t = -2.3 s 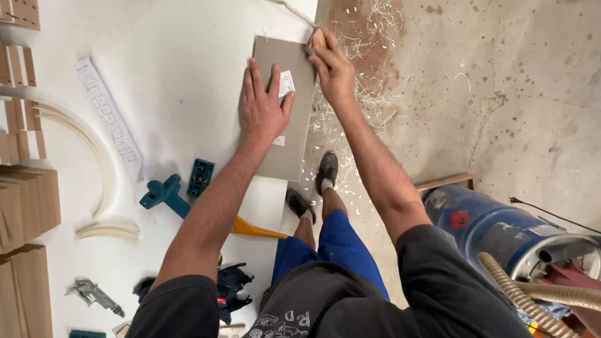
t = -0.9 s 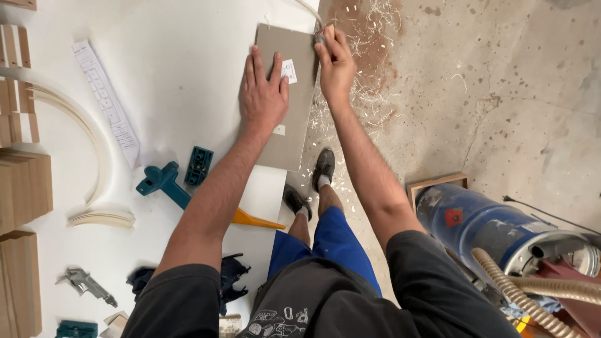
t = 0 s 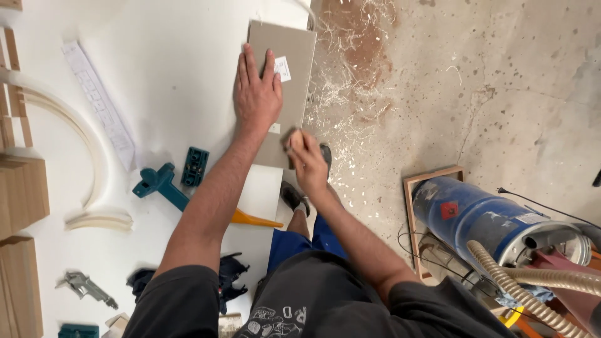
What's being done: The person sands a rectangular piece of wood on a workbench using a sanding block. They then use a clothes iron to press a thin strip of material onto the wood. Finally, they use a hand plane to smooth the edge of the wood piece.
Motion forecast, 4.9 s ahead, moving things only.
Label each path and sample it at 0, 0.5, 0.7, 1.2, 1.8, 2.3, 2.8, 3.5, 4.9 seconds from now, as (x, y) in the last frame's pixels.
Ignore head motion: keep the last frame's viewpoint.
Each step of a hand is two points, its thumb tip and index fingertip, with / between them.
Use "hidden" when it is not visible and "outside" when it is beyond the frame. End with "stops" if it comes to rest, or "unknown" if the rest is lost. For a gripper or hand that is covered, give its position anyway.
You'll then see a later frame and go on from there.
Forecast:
grey rectangular wooden board: (278, 95) (278, 95) (278, 98) (296, 93) (298, 109) (300, 113) (274, 106) (278, 92) (271, 96)
wooden sanding block with sandpaper: (293, 141) (274, 191) (259, 179) (263, 189) stops
small rectangular teal edge trimmer: (194, 167) (194, 167) (194, 167) (194, 167) (194, 167) (194, 167) (194, 167) (194, 167) (297, 162)
left hand: (279, 75)/(269, 49) (278, 76)/(270, 51) (277, 75)/(266, 54) (278, 91)/(257, 69) (262, 131)/(251, 104) (277, 110)/(260, 101) (254, 104)/(239, 99) (263, 99)/(241, 86) (284, 106)/(257, 79)
right hand: (289, 152)/(291, 138) (271, 203)/(270, 196) (244, 199)/(244, 184) (315, 126)/(317, 118) (348, 105)/(334, 96) (334, 45)/(325, 48) (328, 145)/(328, 157) (298, 105)/(299, 106) (296, 165)/(300, 150)

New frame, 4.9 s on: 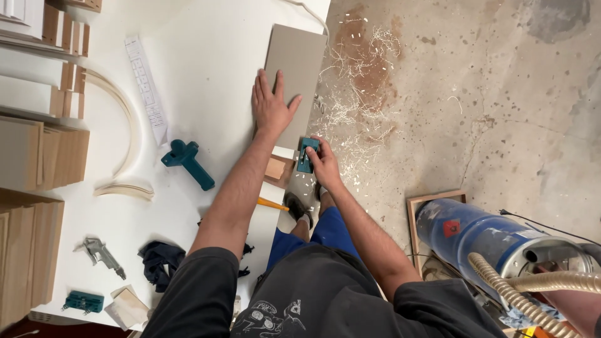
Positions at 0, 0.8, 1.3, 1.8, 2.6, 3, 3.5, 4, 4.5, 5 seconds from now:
wooden sanding block with sandpaper: (277, 169) (277, 169) (277, 169) (277, 169) (277, 169) (277, 169) (277, 169) (277, 169) (277, 169) (265, 164)
small rectangular teal edge trimmer: (308, 155) (316, 108) (374, 25) (340, 128) (384, 103) (319, 112) (331, 51) (374, 47) (293, 150) (218, 127)
left hand: (301, 97)/(280, 73) (300, 97)/(280, 73) (300, 96)/(282, 71) (314, 110)/(314, 95) (355, 140)/(355, 135) (290, 79)/(278, 64) (290, 79)/(279, 63) (288, 76)/(276, 61) (299, 142)/(299, 129) (229, 135)/(223, 116)
right hand: (308, 149)/(312, 137) (311, 97)/(318, 86) (380, 11)/(383, 15) (343, 123)/(350, 106) (384, 102)/(400, 84) (322, 105)/(327, 91) (329, 41)/(340, 30) (373, 38)/(383, 29) (294, 156)/(297, 139) (265, 182)/(270, 162)

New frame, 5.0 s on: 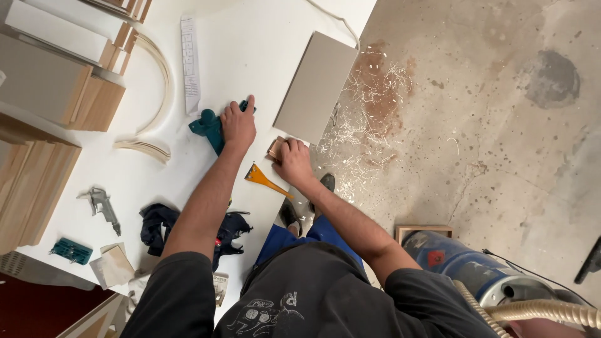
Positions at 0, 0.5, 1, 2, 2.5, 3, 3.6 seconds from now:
wooden sanding block with sandpaper: (279, 150) (336, 161) (327, 160) (350, 67) (333, 97) (343, 72) (334, 94)
left hand: (252, 116)/(251, 98) (263, 124)/(252, 97) (334, 165)/(329, 166) (325, 84)/(320, 63) (324, 80)/(319, 62) (323, 80)/(319, 62) (320, 83)/(316, 65)
right hand: (275, 167)/(284, 149) (335, 151)/(339, 153) (324, 176)/(327, 155) (346, 77)/(352, 66) (333, 110)/(336, 101) (342, 81)/(345, 71) (333, 108)/(339, 94)

